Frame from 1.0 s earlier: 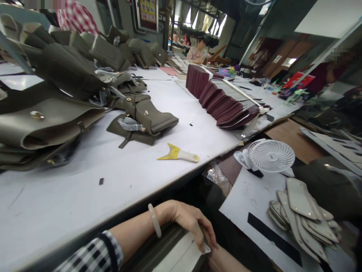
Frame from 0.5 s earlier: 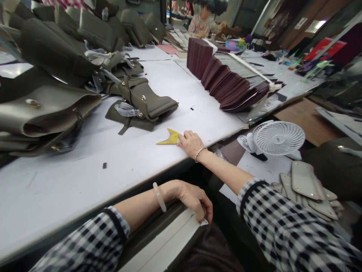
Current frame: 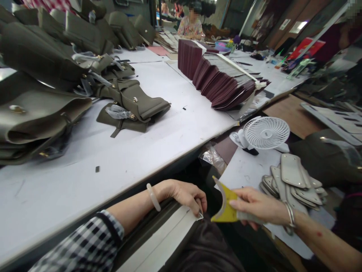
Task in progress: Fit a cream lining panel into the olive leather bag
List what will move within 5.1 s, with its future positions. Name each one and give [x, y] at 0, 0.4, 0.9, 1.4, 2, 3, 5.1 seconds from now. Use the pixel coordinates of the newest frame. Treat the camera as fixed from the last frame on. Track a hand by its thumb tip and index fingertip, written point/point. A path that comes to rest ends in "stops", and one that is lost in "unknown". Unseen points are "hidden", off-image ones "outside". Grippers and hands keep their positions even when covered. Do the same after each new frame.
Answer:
yellow forked scraper tool: [232, 209] [211, 234] [209, 232] [207, 231] [203, 230] [190, 236] hidden
olive leather bag with cream base: [161, 242] [163, 239] [163, 235] [166, 233] [166, 231] [158, 249] [169, 242]
left hand: [199, 221]/[206, 215] [200, 220]/[209, 204] [200, 218]/[209, 196] [197, 217]/[209, 192] [196, 214]/[212, 189] [201, 219]/[208, 197] [190, 200]/[191, 193]
right hand: [228, 201]/[228, 208] [206, 223]/[207, 235] [206, 223]/[206, 235] [205, 224]/[205, 233] [200, 225]/[201, 235] [189, 224]/[185, 238] unknown

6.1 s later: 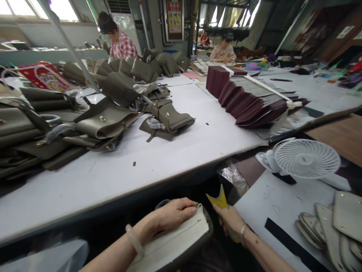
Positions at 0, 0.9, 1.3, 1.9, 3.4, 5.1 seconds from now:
yellow forked scraper tool: [222, 204] [209, 204] [209, 204] [210, 209] [207, 198] [112, 244]
olive leather bag with cream base: [173, 242] [174, 241] [174, 240] [177, 239] [166, 248] hidden
left hand: [198, 210]/[201, 208] [197, 210]/[198, 195] [196, 207]/[198, 203] [197, 209]/[196, 211] [195, 210]/[200, 215] unknown
right hand: [213, 203]/[214, 217] [196, 191]/[206, 194] [194, 192]/[205, 194] [195, 195]/[206, 199] [201, 208]/[197, 197] [89, 271]/[110, 241]

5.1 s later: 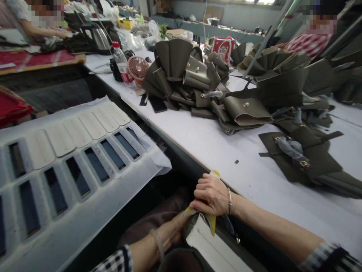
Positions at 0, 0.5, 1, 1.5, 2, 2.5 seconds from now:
yellow forked scraper tool: [207, 209] [206, 207] [207, 211] [211, 215] [214, 226] [236, 231]
olive leather bag with cream base: hidden hidden [216, 251] [219, 256] [222, 264] [232, 271]
right hand: [190, 206]/[202, 202] [190, 210]/[200, 204] [190, 209]/[201, 205] [192, 207]/[202, 207] [196, 210]/[205, 215] [225, 206]/[222, 221]

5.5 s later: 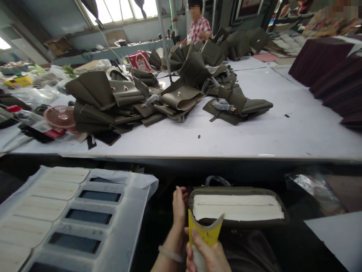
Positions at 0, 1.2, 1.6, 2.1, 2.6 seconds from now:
yellow forked scraper tool: [204, 236] [218, 224] [220, 236] [249, 139] [249, 135]
olive leather bag with cream base: hidden [252, 205] [248, 209] [242, 210] [234, 209]
right hand: [194, 227]/[185, 234] [201, 221]/[198, 253] [208, 234]/[206, 264] [243, 144]/[246, 137] [256, 145]/[251, 143]

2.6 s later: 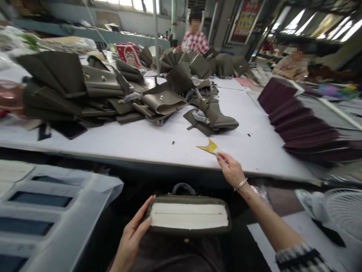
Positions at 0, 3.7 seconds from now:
yellow forked scraper tool: [213, 149] [222, 151]
olive leather bag with cream base: [189, 217] [193, 209]
left hand: [151, 212]/[153, 197] [155, 225]/[152, 232]
right hand: [219, 158]/[217, 155] [236, 223]/[231, 230]

